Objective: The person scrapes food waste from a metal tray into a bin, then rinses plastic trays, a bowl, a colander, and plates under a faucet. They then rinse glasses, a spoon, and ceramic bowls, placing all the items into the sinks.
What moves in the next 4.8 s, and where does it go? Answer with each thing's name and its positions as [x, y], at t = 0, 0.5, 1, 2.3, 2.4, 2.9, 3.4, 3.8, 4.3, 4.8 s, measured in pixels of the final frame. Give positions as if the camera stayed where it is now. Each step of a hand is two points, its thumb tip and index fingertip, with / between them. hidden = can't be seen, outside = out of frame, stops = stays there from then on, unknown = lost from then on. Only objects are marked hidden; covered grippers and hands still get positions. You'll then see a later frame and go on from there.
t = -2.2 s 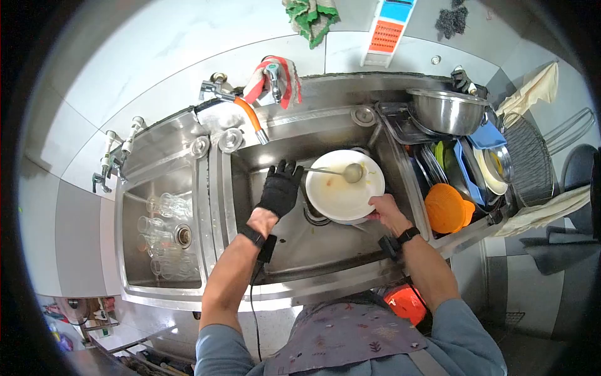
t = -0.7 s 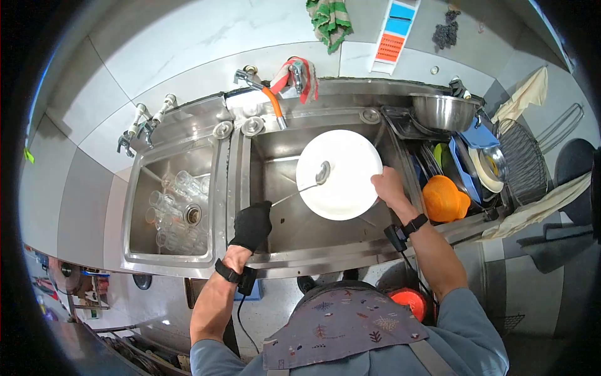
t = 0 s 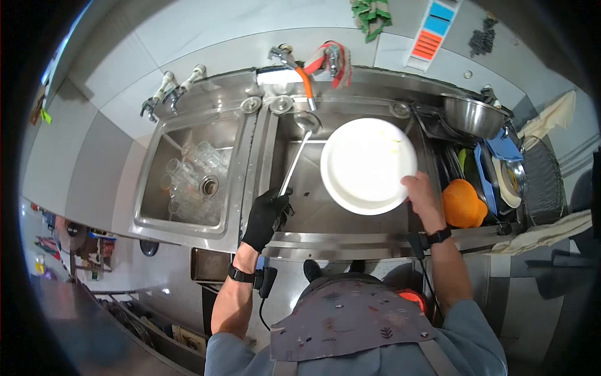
long-handled metal ladle: [300, 153] [283, 174] [163, 276] [231, 292] [232, 291] [221, 275] [217, 265] stops
large white bowl: [368, 166] [365, 156] [223, 235] [243, 247] [244, 245] stops
stack of stained white plates: [359, 182] [359, 182] [359, 182] [359, 182] [359, 182] [359, 182] [359, 182] [359, 182] [359, 182] [367, 171]
left hand: [286, 198]/[291, 194] [274, 227]/[280, 225] [191, 306]/[193, 302] [236, 311]/[235, 307] [236, 307]/[236, 305] [224, 284]/[224, 284] [223, 272]/[218, 272] [232, 287]/[232, 289] [217, 303]/[220, 299] [224, 276]/[225, 272]
right hand: [405, 179]/[401, 176] [404, 174]/[400, 164] [270, 225]/[263, 217] [257, 254]/[260, 253] [258, 253]/[262, 251] [260, 250]/[263, 249] [256, 261]/[260, 263] [253, 284]/[257, 283] [215, 303]/[217, 293] [377, 174]/[386, 176]

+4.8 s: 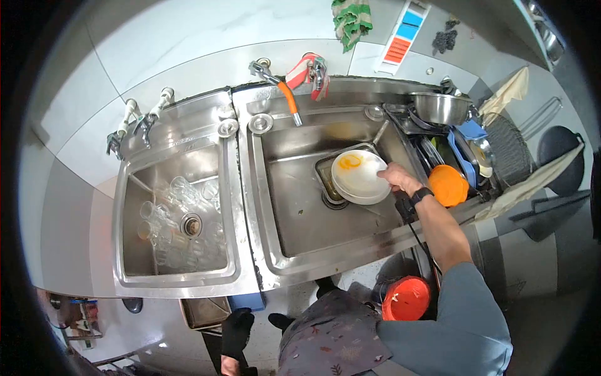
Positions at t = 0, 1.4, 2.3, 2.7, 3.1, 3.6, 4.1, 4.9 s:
stack of stained white plates: [361, 176] [361, 157] [336, 170] [310, 185] [206, 276] [199, 359] [229, 312] [232, 279]
left hand: [251, 319]/[249, 314] [284, 305]/[281, 299] [316, 197]/[304, 192] [299, 221]/[271, 208] [185, 325]/[178, 313] [193, 372]/[193, 367] [223, 320]/[223, 318] [234, 287]/[232, 286]
right hand: [376, 177]/[381, 177] [381, 139]/[381, 138] [366, 158]/[358, 154] [341, 168]/[330, 161] [233, 242]/[225, 230] [219, 350]/[211, 343] [254, 306]/[254, 301] [256, 281]/[257, 277]

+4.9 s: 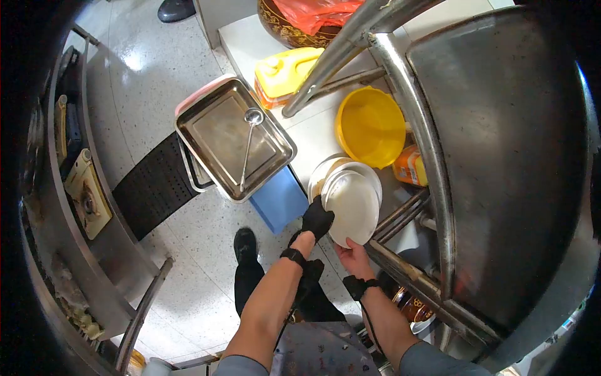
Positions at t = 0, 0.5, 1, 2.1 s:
small metal tray with yellow food residue: [493, 311] [493, 311] [493, 311] [478, 291]
left hand: [331, 212]/[323, 199] [333, 223]/[323, 210] [251, 275]/[254, 269] unknown
right hand: [348, 237]/[349, 230] [342, 245]/[337, 246] [364, 351]/[364, 339] [485, 324]/[481, 324]

